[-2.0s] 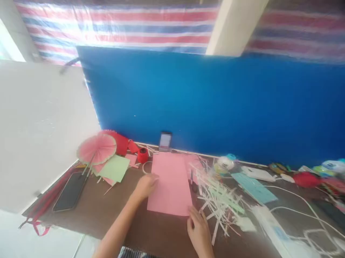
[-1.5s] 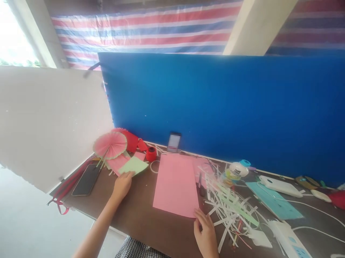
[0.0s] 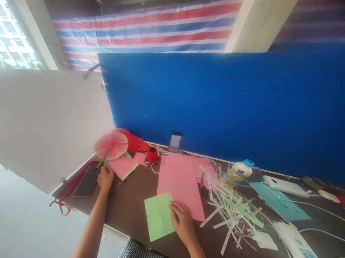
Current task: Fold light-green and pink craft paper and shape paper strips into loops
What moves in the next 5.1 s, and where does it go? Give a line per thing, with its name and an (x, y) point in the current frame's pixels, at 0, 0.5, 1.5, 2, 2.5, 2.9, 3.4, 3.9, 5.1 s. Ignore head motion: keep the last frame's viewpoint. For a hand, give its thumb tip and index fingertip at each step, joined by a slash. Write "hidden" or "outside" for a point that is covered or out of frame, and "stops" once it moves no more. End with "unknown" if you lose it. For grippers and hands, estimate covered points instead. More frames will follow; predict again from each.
light-green paper square: (160, 216) (160, 216) (166, 207) (173, 192) (174, 191) (176, 188) (177, 189) (173, 196) (171, 196)
pleated pink paper with green edges: (123, 166) (120, 164) (115, 170) stops
left hand: (111, 169)/(109, 167) (107, 164)/(107, 163) (159, 205)/(158, 190) (158, 184)/(153, 175) (165, 176)/(165, 178) (165, 178)/(166, 177) (165, 180)/(164, 181) (165, 179)/(166, 182) (160, 179)/(159, 183)
right hand: (173, 210)/(167, 206) (170, 213)/(167, 206) (177, 204)/(177, 200) (184, 192)/(184, 191) (187, 184)/(186, 185) (189, 184)/(187, 185) (190, 185)/(189, 185) (186, 186)/(185, 184) (185, 187)/(185, 184)

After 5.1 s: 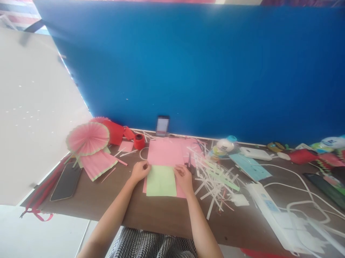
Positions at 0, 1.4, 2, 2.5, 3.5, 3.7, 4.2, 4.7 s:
light-green paper square: (161, 181) (160, 183) (161, 185) (161, 184) (161, 185) (162, 187) (161, 189) (159, 191)
left hand: (150, 166)/(149, 170) (153, 164)/(155, 166) (153, 166)/(156, 166) (156, 166)/(157, 167) (157, 169)/(159, 168) (159, 169)/(160, 168) (160, 172)/(161, 172) (160, 173)/(161, 172)
right hand: (175, 169)/(175, 166) (171, 171)/(170, 168) (172, 172)/(170, 170) (172, 173)/(169, 172) (171, 171)/(170, 171) (171, 172)/(170, 172) (167, 172)/(165, 170) (162, 172)/(165, 177)

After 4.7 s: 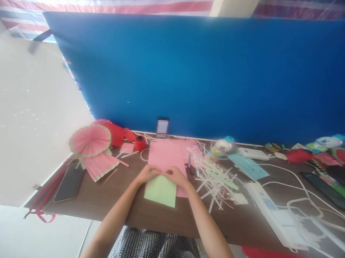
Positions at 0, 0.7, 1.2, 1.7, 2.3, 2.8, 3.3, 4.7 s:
left hand: (161, 173)/(162, 173) (161, 171)/(162, 172) (161, 172)/(160, 171) (162, 173)/(160, 172) (161, 173)/(160, 172) (158, 171)/(159, 169) (156, 167)/(158, 167) (158, 167)/(160, 171)
right hand: (163, 173)/(166, 177) (168, 171)/(168, 175) (170, 171)/(171, 176) (164, 170)/(167, 176) (165, 172)/(170, 177) (174, 172)/(176, 177) (174, 172)/(176, 178) (169, 170)/(168, 169)

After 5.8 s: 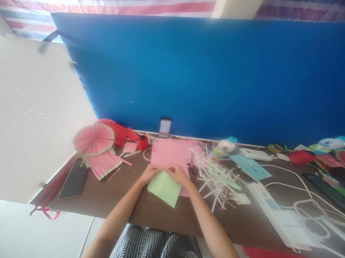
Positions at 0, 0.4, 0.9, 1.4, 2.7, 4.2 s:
light-green paper square: (165, 188) (164, 181) (165, 180) (166, 181) (167, 181) (167, 190)
left hand: (162, 168)/(164, 172) (158, 164)/(162, 166) (158, 166)/(162, 164) (158, 167)/(162, 163) (163, 169)/(163, 169) (163, 168)/(156, 174)
right hand: (166, 169)/(166, 173) (174, 170)/(174, 173) (177, 171)/(175, 171) (179, 172)/(177, 169) (177, 173)/(176, 174) (166, 171)/(169, 177)

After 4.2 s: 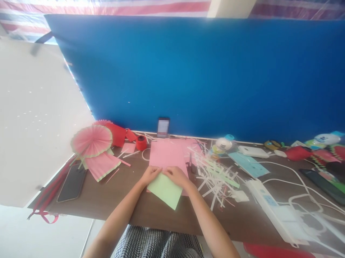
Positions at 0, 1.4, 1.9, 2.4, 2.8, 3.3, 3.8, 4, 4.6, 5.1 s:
light-green paper square: (165, 190) (165, 179) (165, 179) (166, 177) (165, 181) (164, 183) (162, 180) (163, 182) (163, 180) (165, 177)
left hand: (161, 167)/(154, 174) (157, 165)/(160, 163) (156, 165)/(158, 167) (159, 166)/(160, 167) (161, 168)/(160, 169) (160, 168)/(159, 173) (158, 165)/(158, 169) (161, 170)/(161, 169) (159, 168)/(160, 167) (158, 166)/(160, 164)
right hand: (164, 171)/(168, 177) (176, 172)/(174, 169) (178, 172)/(175, 171) (176, 173)/(172, 167) (166, 171)/(166, 170) (166, 170)/(167, 174) (173, 172)/(173, 176) (174, 173)/(173, 176) (174, 172)/(175, 175) (177, 172)/(173, 169)

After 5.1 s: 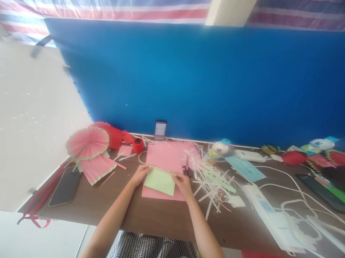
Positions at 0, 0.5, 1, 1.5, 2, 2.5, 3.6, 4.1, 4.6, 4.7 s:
light-green paper square: (160, 181) (161, 183) (160, 182) (162, 187) (161, 190) (161, 188) (161, 184) stops
left hand: (153, 169)/(156, 167) (153, 170)/(154, 171) (156, 170)/(157, 170) (159, 176)/(160, 176) (160, 177)/(161, 179) (158, 176)/(158, 180) (156, 171)/(158, 170) (155, 173)/(158, 172) (156, 173)/(158, 171) (156, 173)/(157, 175)
right hand: (172, 175)/(169, 172) (174, 176)/(171, 180) (167, 175)/(164, 172) (164, 176)/(164, 178) (161, 178)/(162, 182) (170, 179)/(172, 185) (172, 177)/(172, 178) (175, 177)/(172, 175) stops

